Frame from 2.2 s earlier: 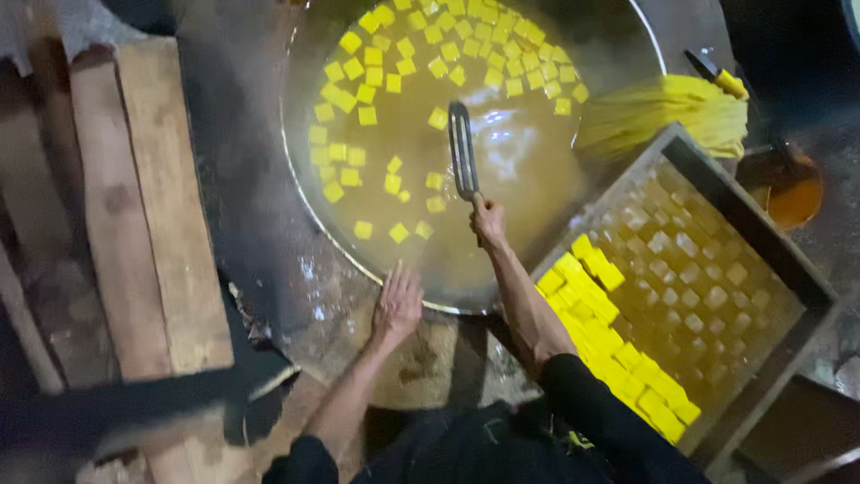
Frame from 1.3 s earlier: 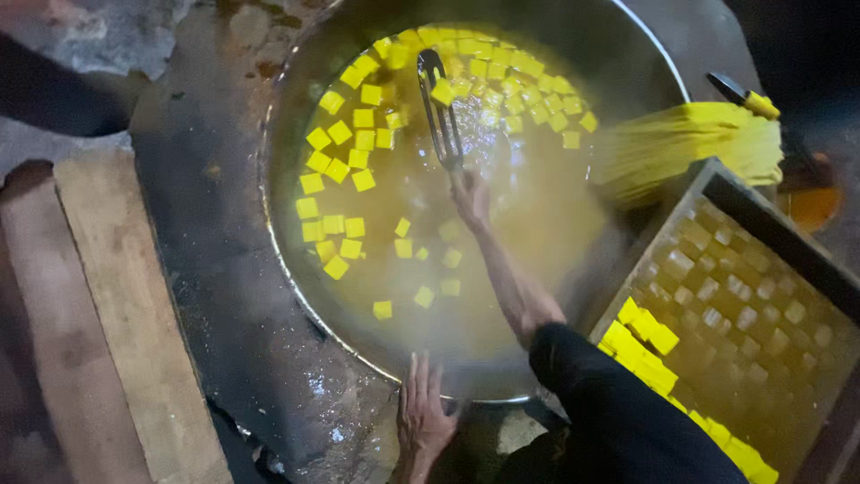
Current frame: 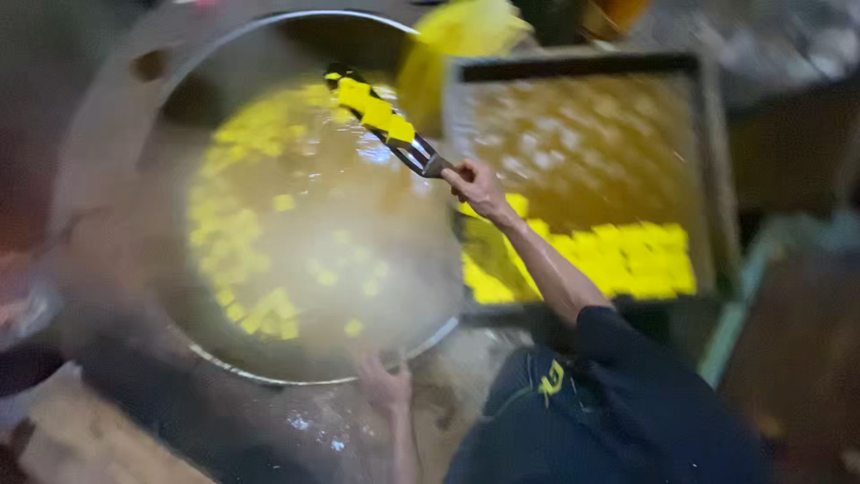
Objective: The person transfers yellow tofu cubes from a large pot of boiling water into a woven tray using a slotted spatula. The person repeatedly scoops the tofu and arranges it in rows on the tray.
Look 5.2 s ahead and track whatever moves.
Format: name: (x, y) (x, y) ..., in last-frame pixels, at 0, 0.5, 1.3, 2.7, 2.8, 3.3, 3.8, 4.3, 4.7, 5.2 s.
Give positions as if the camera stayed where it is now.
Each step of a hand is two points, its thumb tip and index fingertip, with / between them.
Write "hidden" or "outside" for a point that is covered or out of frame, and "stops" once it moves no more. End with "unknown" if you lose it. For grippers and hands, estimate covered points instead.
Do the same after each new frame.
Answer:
slotted metal spatula: (398, 137) (624, 211) (695, 204) (653, 225) (644, 212) (636, 197) (453, 217) (320, 195) (372, 154) (321, 153)
wood-framed woven tray: (585, 181) (585, 181) (585, 181) (573, 179) (571, 173) (568, 153) stops
scoop of yellow tofu cubes: (374, 110) (597, 195) (583, 223) (571, 221) (571, 221) hidden hidden hidden hidden hidden
left hand: (401, 350)/(374, 348) (398, 334)/(387, 334) (580, 219)/(578, 201) (479, 290)/(472, 285) (467, 310)/(459, 306) (395, 344)/(376, 343) (385, 330)/(371, 327) (402, 332)/(378, 332) (407, 335)/(371, 330) (404, 326)/(367, 326)
right hand: (445, 170)/(448, 175) (671, 240)/(679, 227) (750, 256)/(753, 241) (709, 267)/(706, 253) (705, 258)/(705, 243) (675, 246)/(667, 245) (501, 266)/(511, 274) (340, 209)/(352, 225) (366, 167)/(377, 181) (349, 179)/(358, 189)

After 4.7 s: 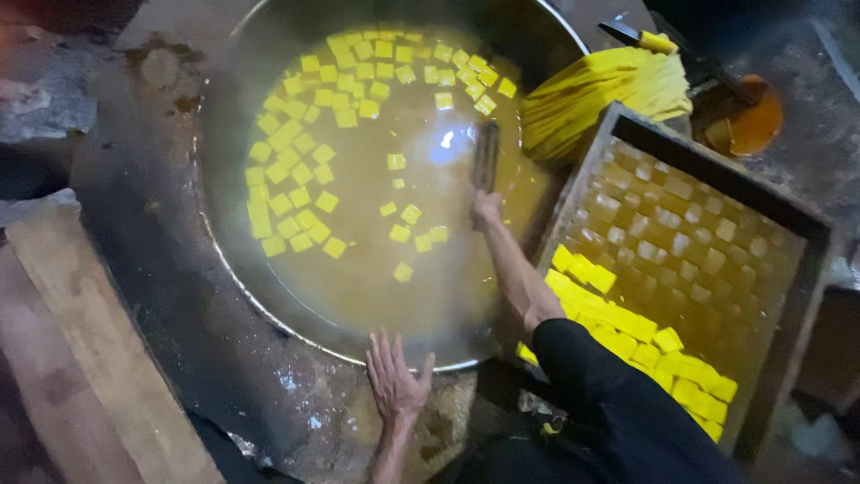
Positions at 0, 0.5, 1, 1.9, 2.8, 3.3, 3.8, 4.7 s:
slotted metal spatula: (485, 164) (435, 133) (358, 174) (464, 191) (663, 319) (657, 345) (632, 267) (347, 215)
scoop of yellow tofu cubes: hidden hidden hidden (447, 149) (624, 305) hidden hidden hidden
left hand: (429, 357)/(393, 332) (430, 347)/(389, 325) (429, 345)/(391, 324) (408, 357)/(383, 350) (522, 317)/(518, 302) (564, 286)/(590, 263) (387, 374)/(378, 371) (409, 363)/(399, 343)
right hand: (471, 173)/(474, 192) (446, 173)/(448, 186) (346, 180)/(370, 183) (507, 249)/(507, 249) (693, 365)/(703, 352) (682, 386)/(692, 372) (626, 345)/(618, 337) (343, 220)/(358, 217)

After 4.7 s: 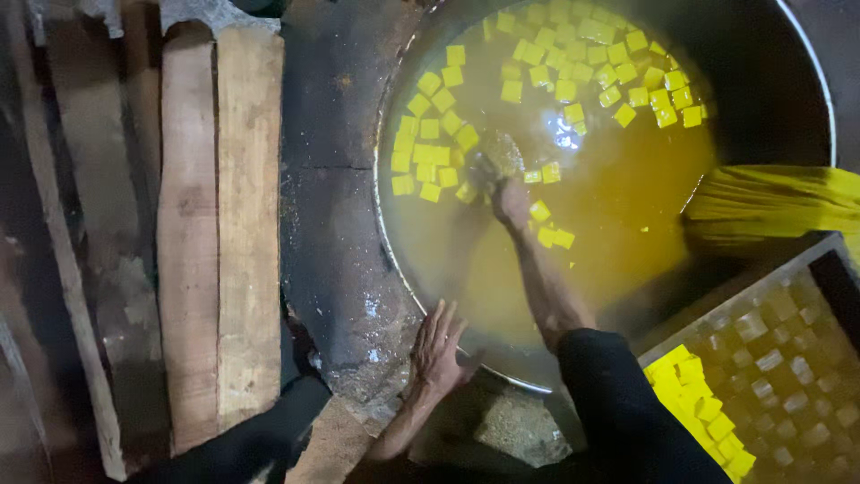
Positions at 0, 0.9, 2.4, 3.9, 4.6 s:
slotted metal spatula: (485, 175) (693, 367) outside outside (706, 371)
scoop of yellow tofu cubes: hidden (694, 329) outside outside hidden
left hand: (462, 340)/(463, 317) (446, 323)/(431, 300) outside outside (479, 332)/(469, 305)
right hand: (480, 177)/(492, 182) (690, 437)/(689, 434) outside outside (672, 451)/(669, 441)

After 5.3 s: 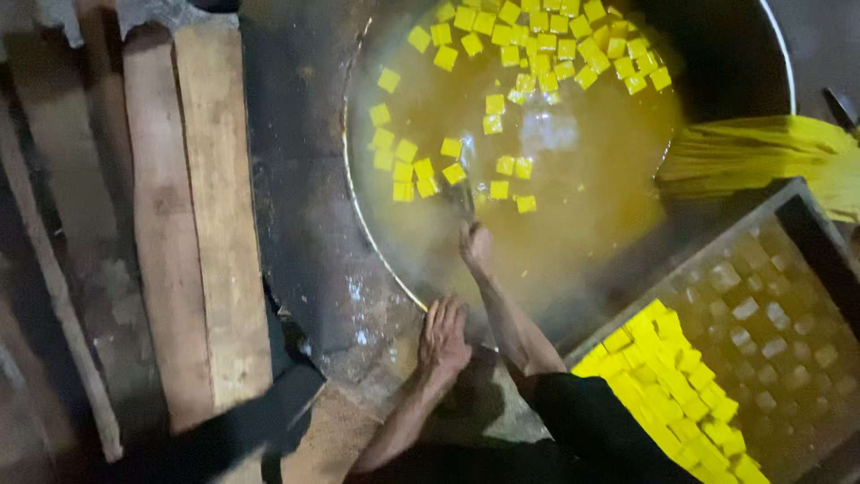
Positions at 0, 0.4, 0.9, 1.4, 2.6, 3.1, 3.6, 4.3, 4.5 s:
slotted metal spatula: (465, 195) (456, 81) (603, 235) (746, 461) (739, 474) outside outside (507, 261) (512, 240)
scoop of yellow tofu cubes: hidden (453, 44) (606, 214) (772, 470) (738, 467) (738, 467) (738, 467) hidden hidden
left hand: (475, 339)/(460, 308) (475, 336)/(457, 310) (450, 330)/(431, 315) (458, 317)/(454, 304) (636, 387)/(649, 370) (413, 348)/(405, 334) (377, 334)/(371, 321) (444, 322)/(434, 300) (445, 325)/(433, 304)
right hand: (457, 210)/(465, 222) (455, 96)/(455, 108) (605, 307)/(603, 303) outside outside outside outside (529, 301)/(527, 317) (519, 262)/(521, 281)

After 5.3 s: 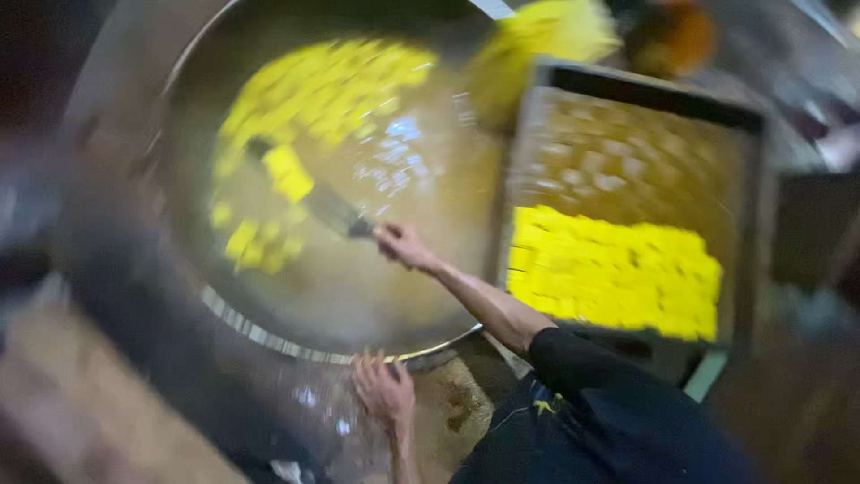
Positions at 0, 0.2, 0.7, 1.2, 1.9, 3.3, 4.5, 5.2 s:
slotted metal spatula: (320, 199) (432, 195) (735, 294) (793, 335) (772, 386) (369, 228) (393, 152) (366, 86)
scoop of yellow tofu cubes: (288, 172) (405, 166) (741, 263) (751, 272) (731, 265) (717, 241) stops
left hand: (396, 357)/(377, 348) (385, 359)/(367, 350) (385, 333)/(372, 328) (632, 283)/(624, 267) (718, 278)/(739, 246) (439, 314)/(401, 306) (450, 333)/(410, 321) (417, 347)/(388, 337)
right hand: (369, 225)/(372, 236) (487, 246)/(483, 252) (744, 351)/(740, 352) (783, 388)/(770, 393) (770, 426)/(759, 431) (409, 248)/(419, 264) (409, 173)/(427, 182) (392, 122)/(397, 137)

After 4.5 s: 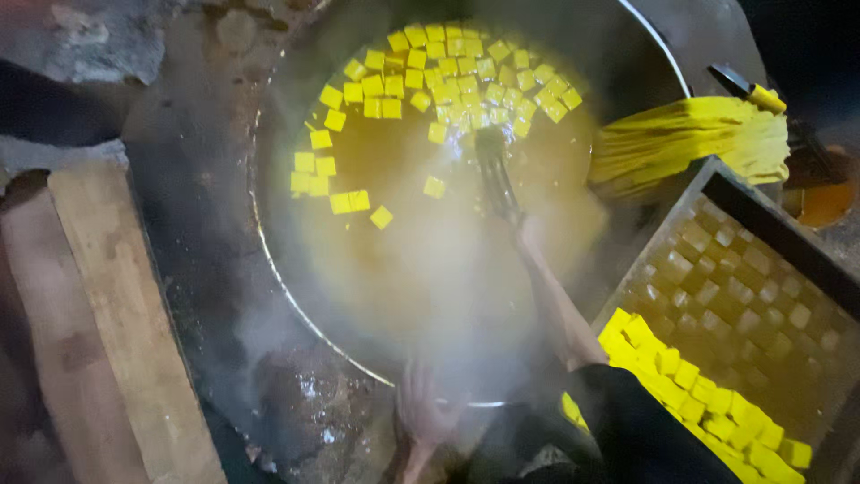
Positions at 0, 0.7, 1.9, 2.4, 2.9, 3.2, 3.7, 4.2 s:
slotted metal spatula: (499, 181) (523, 116) (712, 373) (700, 337) (711, 244) (506, 193) (541, 161) (483, 95)
scoop of yellow tofu cubes: hidden (524, 73) (691, 344) (659, 330) hidden hidden hidden hidden
left hand: (464, 393)/(429, 357) (423, 386)/(399, 359) (474, 459)/(463, 442) (439, 480)/(425, 469) (478, 365)/(459, 347) (485, 369)/(448, 338) (495, 395)/(459, 356) (485, 394)/(451, 356)
right hand: (504, 211)/(514, 227) (528, 165)/(521, 179) (739, 415)/(745, 414) (727, 385)/(740, 375) (700, 327)/(695, 317) (527, 223)/(524, 243) (542, 174)/(557, 186) (489, 124)/(485, 135)

